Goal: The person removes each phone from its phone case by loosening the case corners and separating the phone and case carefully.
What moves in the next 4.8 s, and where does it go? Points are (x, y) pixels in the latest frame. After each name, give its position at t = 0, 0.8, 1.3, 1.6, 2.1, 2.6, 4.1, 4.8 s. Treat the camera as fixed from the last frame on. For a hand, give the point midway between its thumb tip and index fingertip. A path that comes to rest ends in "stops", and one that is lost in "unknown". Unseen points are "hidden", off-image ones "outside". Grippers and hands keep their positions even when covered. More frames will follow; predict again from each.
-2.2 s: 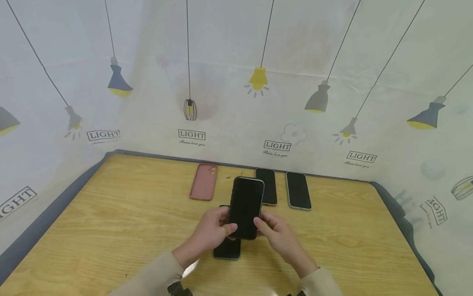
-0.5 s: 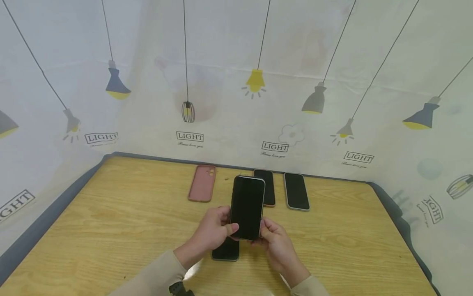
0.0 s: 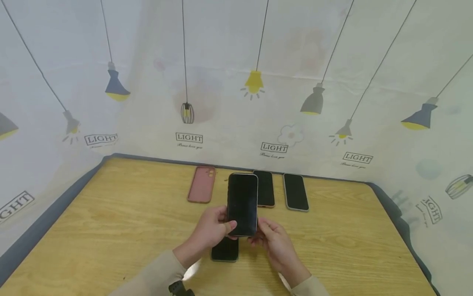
silver-edged smartphone: (242, 205) (241, 205) (244, 207) (243, 206) (244, 203) (247, 203) (262, 217) (262, 230)
black phone case: (242, 206) (241, 206) (243, 207) (243, 206) (241, 203) (231, 201) (223, 184) (223, 180)
left hand: (238, 215) (237, 216) (239, 216) (239, 216) (238, 215) (235, 217) (218, 194) (217, 190)
right hand: (254, 217) (252, 228) (247, 229) (250, 230) (251, 225) (256, 222) (269, 236) (269, 247)

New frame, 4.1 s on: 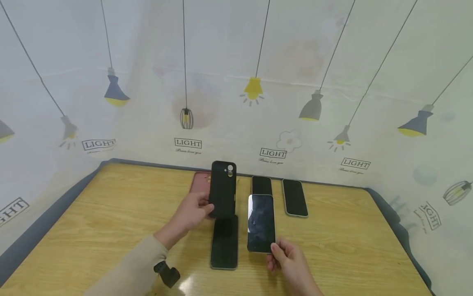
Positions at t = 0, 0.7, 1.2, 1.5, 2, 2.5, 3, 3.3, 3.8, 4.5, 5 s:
silver-edged smartphone: (261, 223) (261, 236) (260, 241) stops
right hand: (268, 242) (269, 253) (267, 259) (267, 261) (270, 263) (271, 249) (272, 228) (272, 225) (269, 218) (265, 211) (267, 208)

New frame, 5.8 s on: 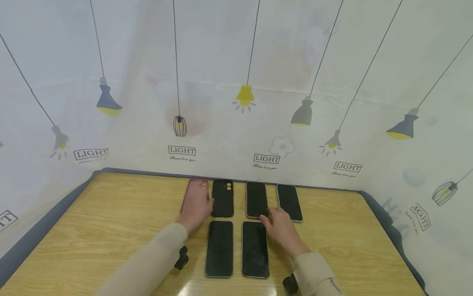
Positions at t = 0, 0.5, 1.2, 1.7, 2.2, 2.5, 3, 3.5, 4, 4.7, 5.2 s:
dark-edged smartphone: (256, 200) (256, 200) (256, 200) (255, 198) (254, 197) (252, 194) (247, 197) (244, 201) (243, 205) (253, 219) (256, 225)
pink phone case: (256, 201) (256, 201) (256, 201) (255, 199) (254, 198) (252, 195) (247, 197) (244, 202) (243, 206) (253, 220) (256, 226)
left hand: (213, 198) (216, 199) (222, 207) (220, 207) (217, 206) (220, 206) (230, 209) (239, 215) (239, 221) (246, 232) (248, 240)
right hand: (263, 212) (261, 209) (254, 213) (257, 208) (263, 199) (262, 198) (255, 204) (253, 211) (252, 215) (262, 210) (266, 204)

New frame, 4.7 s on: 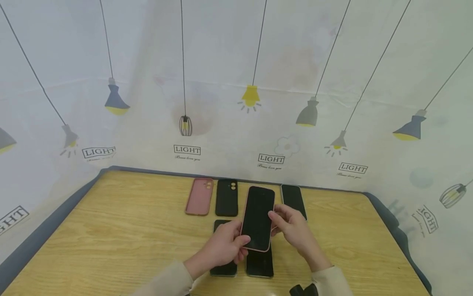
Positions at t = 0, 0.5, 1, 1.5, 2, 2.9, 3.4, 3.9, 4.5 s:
dark-edged smartphone: (258, 219) (260, 225) (258, 225) (257, 226) (257, 225) (259, 226) (260, 225) (252, 217) (251, 210)
pink phone case: (258, 220) (260, 226) (258, 226) (257, 227) (257, 226) (259, 227) (259, 225) (252, 217) (250, 211)
left hand: (250, 232) (253, 239) (252, 241) (250, 241) (248, 242) (248, 242) (248, 241) (246, 231) (245, 226)
right hand: (266, 209) (270, 204) (270, 203) (270, 204) (271, 205) (272, 205) (271, 202) (261, 218) (261, 219)

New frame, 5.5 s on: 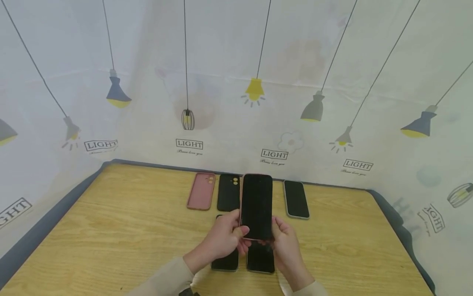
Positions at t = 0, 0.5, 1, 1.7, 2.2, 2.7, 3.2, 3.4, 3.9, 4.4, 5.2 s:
dark-edged smartphone: (256, 207) (251, 206) (252, 206) (255, 210) (255, 209) (262, 211) (269, 213) (274, 214) (280, 218) (285, 222) (290, 233)
pink phone case: (256, 207) (250, 206) (250, 206) (254, 210) (253, 209) (244, 207) (249, 209) (251, 208) (253, 205) (253, 202) (252, 196)
left hand: (250, 222) (243, 221) (242, 222) (246, 226) (245, 225) (245, 224) (246, 225) (247, 224) (248, 220) (247, 216) (246, 210)
right hand: (264, 213) (263, 220) (259, 233) (256, 237) (259, 236) (264, 234) (271, 235) (275, 237) (281, 239) (286, 243) (292, 254)

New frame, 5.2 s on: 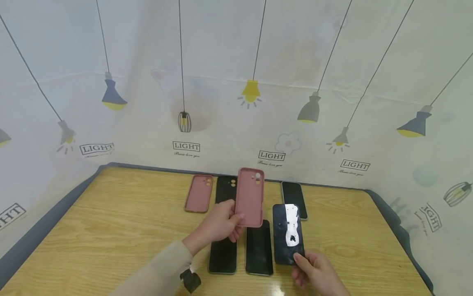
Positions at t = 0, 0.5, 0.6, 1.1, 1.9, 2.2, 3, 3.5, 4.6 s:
dark-edged smartphone: (288, 234) (289, 239) (290, 241) (292, 246) stops
left hand: (244, 212) (245, 209) (245, 208) (245, 208) (244, 207) (244, 208) (249, 205) (251, 203) (252, 208)
right hand: (290, 256) (292, 260) (292, 261) (294, 264) (299, 267) (299, 268) (304, 260) (309, 252) (309, 242)

